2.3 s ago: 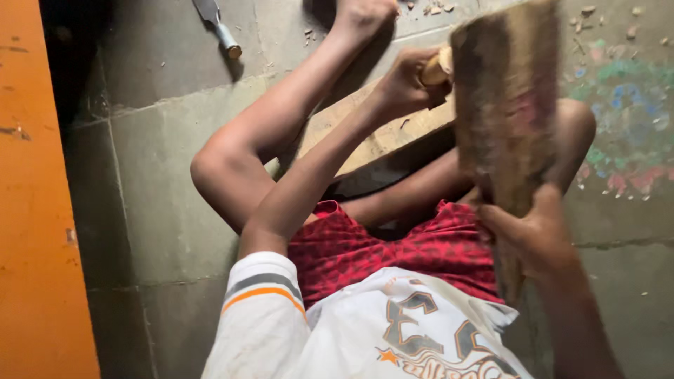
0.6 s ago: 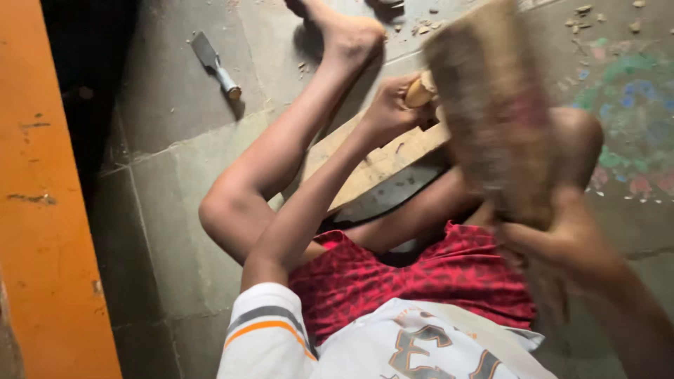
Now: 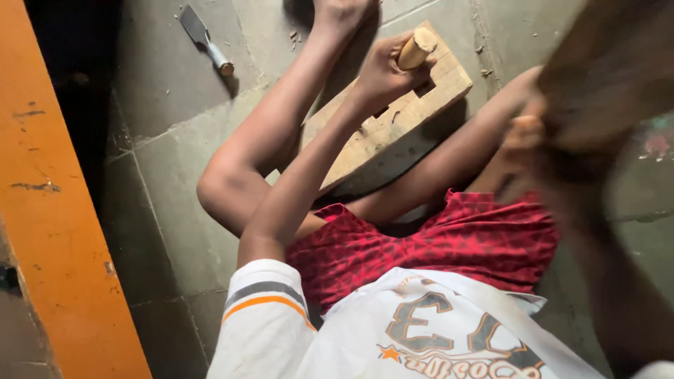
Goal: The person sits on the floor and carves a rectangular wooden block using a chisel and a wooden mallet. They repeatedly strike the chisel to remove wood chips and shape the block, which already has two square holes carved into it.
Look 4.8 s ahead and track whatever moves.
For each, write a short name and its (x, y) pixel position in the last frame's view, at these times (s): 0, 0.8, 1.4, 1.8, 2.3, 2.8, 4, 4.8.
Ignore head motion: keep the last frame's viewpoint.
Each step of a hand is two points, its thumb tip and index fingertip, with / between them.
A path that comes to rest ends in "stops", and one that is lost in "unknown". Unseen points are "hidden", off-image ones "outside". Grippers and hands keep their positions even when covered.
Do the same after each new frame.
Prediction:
wooden mallet: (609, 79) (613, 70) (658, 139) outside (563, 139) (556, 146) (562, 121) (561, 124)
wooden-handled chisel: (409, 59) (405, 58) (379, 68) (370, 75) (416, 60) hidden (310, 96) (326, 105)
left hand: (433, 68)/(430, 55) (425, 68)/(422, 62) (413, 70)/(400, 64) (402, 75)/(379, 79) (435, 63)/(433, 63) outside (327, 58)/(326, 76) (342, 72)/(333, 76)
right hand: (490, 160)/(490, 149) (523, 158)/(539, 132) (589, 205)/(601, 194) (618, 242)/(635, 224) (533, 206)/(542, 208) (527, 208)/(541, 202) (532, 184)/(545, 182) (523, 186)/(539, 172)

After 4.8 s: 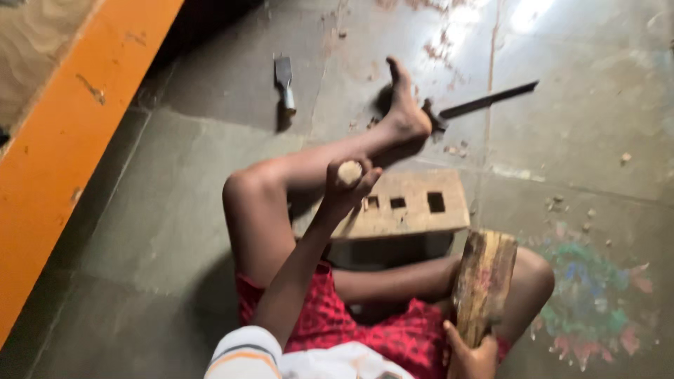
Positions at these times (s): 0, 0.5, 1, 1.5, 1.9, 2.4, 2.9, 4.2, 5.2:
wooden mallet: (482, 290) (482, 287) (485, 288) (487, 285) (504, 282) (425, 198) (418, 199) (466, 278) (618, 231)
wooden-handled chisel: (352, 182) (361, 171) (357, 170) (353, 167) (393, 172) hidden hidden (406, 160) (403, 155)
left hand: (378, 169)/(369, 168) (388, 163)/(376, 168) (388, 162)/(374, 171) (385, 159)/(371, 167) (426, 173)/(413, 171) (410, 167)/(410, 169) (422, 166)/(415, 163) (431, 160)/(421, 158) (423, 161)/(412, 159)
right hand: (443, 325)/(456, 319) (445, 321)/(457, 322) (448, 322)/(463, 320) (450, 318)/(466, 316) (460, 330)/(470, 331) (415, 276)/(421, 259) (409, 273)/(417, 249) (439, 322)/(448, 323) (560, 233)/(548, 220)

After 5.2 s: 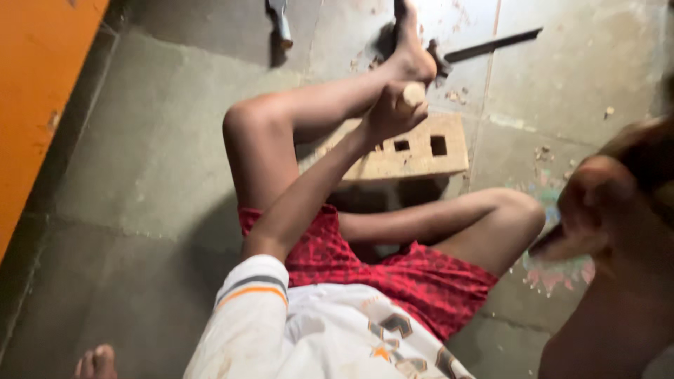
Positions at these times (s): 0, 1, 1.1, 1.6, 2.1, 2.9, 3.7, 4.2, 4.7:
wooden mallet: (637, 168) (476, 260) (472, 266) (459, 252) (512, 186) (494, 97) (508, 145) (469, 240) (467, 244)
wooden-handled chisel: (405, 104) (346, 105) (339, 114) (409, 108) (398, 108) (406, 105) (404, 97) (316, 128) (340, 107)
left hand: (425, 111)/(414, 108) (355, 92)/(346, 100) (354, 93)/(347, 101) (437, 110)/(425, 112) (424, 104)/(412, 106) (428, 110)/(418, 92) (429, 99)/(418, 93) (359, 100)/(352, 104) (355, 78)/(344, 97)
right hand: (583, 173)/(565, 163) (447, 312)/(458, 306) (446, 315)/(458, 305) (436, 305)/(446, 293) (464, 261)/(472, 249) (415, 198)/(425, 187) (458, 231)/(463, 221) (444, 294)/(448, 293) (438, 292)/(445, 292)

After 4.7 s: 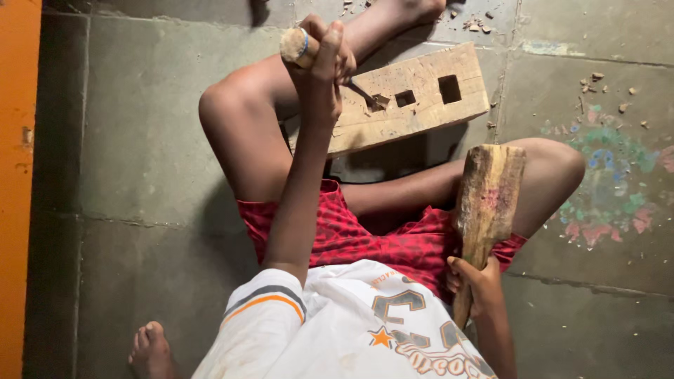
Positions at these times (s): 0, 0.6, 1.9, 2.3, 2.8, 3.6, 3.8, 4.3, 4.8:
wooden mallet: (487, 208) (488, 205) (484, 32) (456, 102) (492, 205) (494, 209) (491, 206) (494, 213) (497, 215)
wooden-handled chisel: (324, 66) (354, 76) (378, 53) (378, 52) (414, 52) (321, 52) (364, 42) (330, 54) (358, 55)
left hand: (338, 27)/(328, 53) (384, 60)/(366, 44) (403, 54)/(391, 37) (410, 36)/(402, 34) (443, 47)/(432, 43) (326, 41)/(323, 40) (369, 42)/(364, 38) (347, 28)/(336, 21) (383, 56)/(374, 26)
right hand: (453, 261)/(460, 260) (453, 258)/(462, 255) (444, 191)/(447, 184) (440, 199)/(443, 180) (452, 254)/(457, 256) (450, 259)/(458, 259) (451, 257)/(456, 261) (448, 261)/(456, 262) (452, 265)/(459, 268)

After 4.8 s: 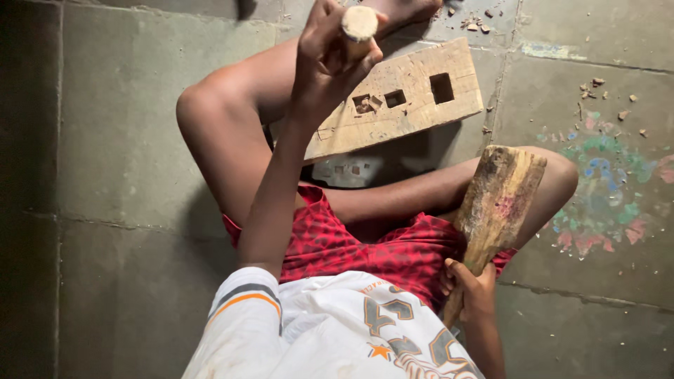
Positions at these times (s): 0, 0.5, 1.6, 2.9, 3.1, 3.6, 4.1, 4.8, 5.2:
wooden mallet: (497, 213) (498, 214) (549, 160) (389, 70) (520, 23) (543, 100) (478, 192) (477, 195) (472, 192)
wooden-handled chisel: (357, 51) (349, 42) (375, 43) (362, 37) (361, 36) (321, 39) (359, 100) (299, 36) (321, 47)
left hand: (383, 52)/(374, 21) (388, 17)/(366, 16) (412, 43)/(393, 27) (385, 31)/(380, 17) (387, 32)/(380, 21) (342, 18)/(341, 12) (385, 78)/(384, 71) outside (341, 16)/(336, 8)
right hand: (451, 262)/(458, 265) (454, 263)/(459, 265) (450, 261)/(460, 233) (398, 188)/(410, 137) (429, 162)/(456, 112) (475, 213)/(481, 193) (441, 251)/(457, 239) (443, 250)/(450, 253) (437, 248)/(444, 250)

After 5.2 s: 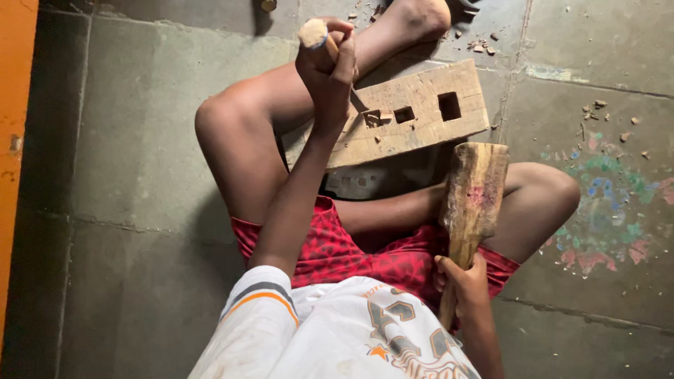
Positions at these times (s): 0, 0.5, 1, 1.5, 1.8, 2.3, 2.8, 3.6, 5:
wooden-handled chisel: (332, 65) (349, 70) (355, 30) (332, 18) (316, 40) (341, 55) (344, 51) (332, 56) (385, 62)
left hand: (351, 37)/(347, 30) (369, 53)/(367, 43) (369, 8)/(363, 6) outside (335, 8)/outside (365, 40)/(363, 29) (353, 30)/(352, 8) (350, 27)/(348, 22) (410, 59)/(408, 40)
right hand: (438, 260)/(445, 262) (442, 262)/(448, 262) (443, 256)/(450, 258) (440, 253)/(448, 254) (441, 253)/(445, 250) (439, 256)/(448, 253) (439, 253)/(447, 249) (439, 254)/(452, 253) (431, 250)/(446, 247)

